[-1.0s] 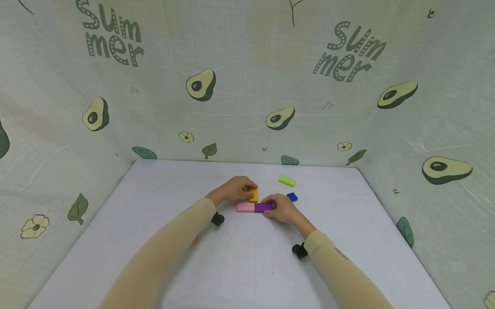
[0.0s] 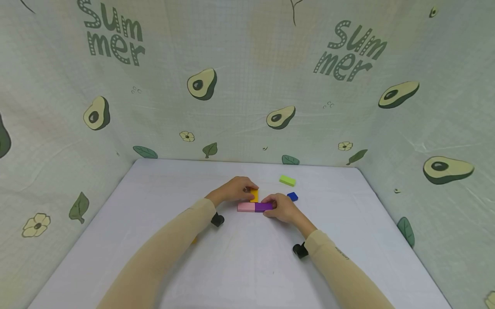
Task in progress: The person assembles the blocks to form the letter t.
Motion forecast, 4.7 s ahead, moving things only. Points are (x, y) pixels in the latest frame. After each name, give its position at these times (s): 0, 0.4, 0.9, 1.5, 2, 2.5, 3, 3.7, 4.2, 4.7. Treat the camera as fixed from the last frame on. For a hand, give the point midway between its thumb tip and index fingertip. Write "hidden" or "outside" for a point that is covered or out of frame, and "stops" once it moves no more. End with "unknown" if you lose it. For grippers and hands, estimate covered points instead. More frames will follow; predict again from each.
left hand: (258, 195) (258, 195) (258, 195) (257, 195) (252, 190) (240, 188) (224, 192) (198, 207) (194, 221) (192, 232)

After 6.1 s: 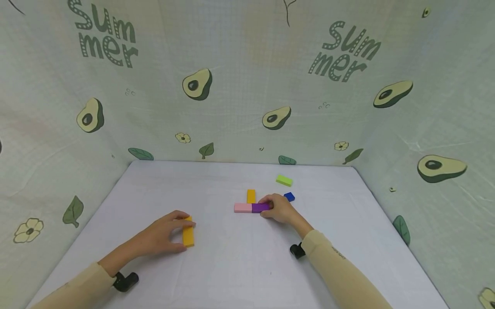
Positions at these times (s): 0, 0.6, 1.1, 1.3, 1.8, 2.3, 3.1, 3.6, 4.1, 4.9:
long yellow block: (188, 232) (197, 232) (207, 229) (213, 228) (225, 228) (236, 228) (249, 231) stops
left hand: (189, 240) (198, 239) (209, 237) (216, 236) (227, 236) (239, 236) (253, 239) stops

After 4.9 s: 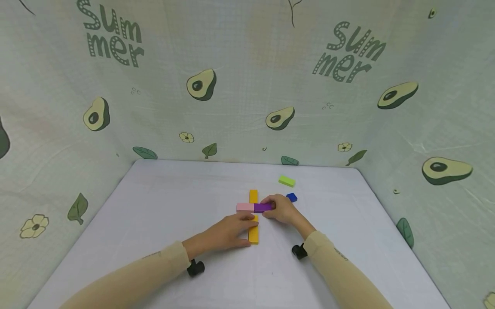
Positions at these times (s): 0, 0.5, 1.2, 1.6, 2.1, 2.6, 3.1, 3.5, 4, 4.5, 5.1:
right hand: (263, 211) (263, 212) (263, 212) (264, 212) (263, 212) (263, 211) (264, 211) (264, 211) (269, 211) (284, 204) (296, 199)

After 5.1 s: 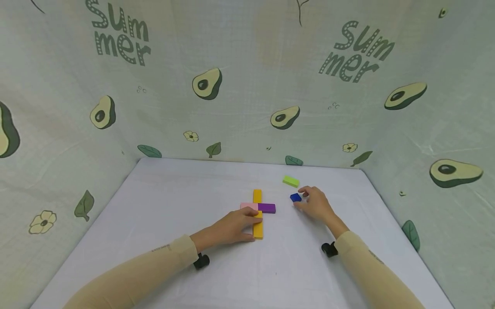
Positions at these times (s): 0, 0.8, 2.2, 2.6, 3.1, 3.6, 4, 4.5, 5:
small blue block: (295, 197) (296, 198) (294, 215) (289, 224) (281, 233) (274, 239) (271, 242) (266, 244) (264, 245)
right hand: (300, 199) (300, 200) (298, 220) (293, 229) (284, 238) (277, 244) (273, 247) (268, 249) (265, 251)

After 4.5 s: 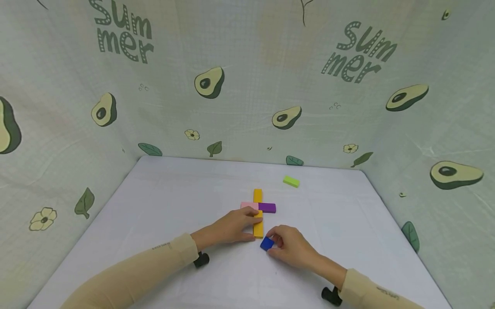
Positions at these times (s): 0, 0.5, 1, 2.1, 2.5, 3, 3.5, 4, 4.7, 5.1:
right hand: (268, 249) (266, 250) (265, 250) (264, 252) (264, 251) (264, 252) (264, 252) (276, 239) (292, 192) (294, 183)

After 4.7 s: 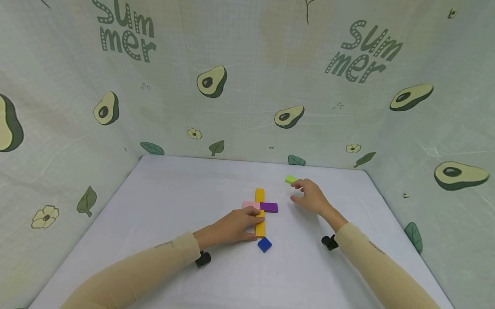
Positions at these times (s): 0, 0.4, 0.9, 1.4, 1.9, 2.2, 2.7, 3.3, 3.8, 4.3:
lime green block: (292, 180) (292, 180) (292, 180) (294, 182) (294, 180) (295, 180) (299, 185) (304, 187) (305, 190) (307, 199)
right hand: (294, 193) (296, 184) (298, 182) (297, 182) (297, 181) (298, 181) (301, 184) (306, 187) (306, 192) (308, 200)

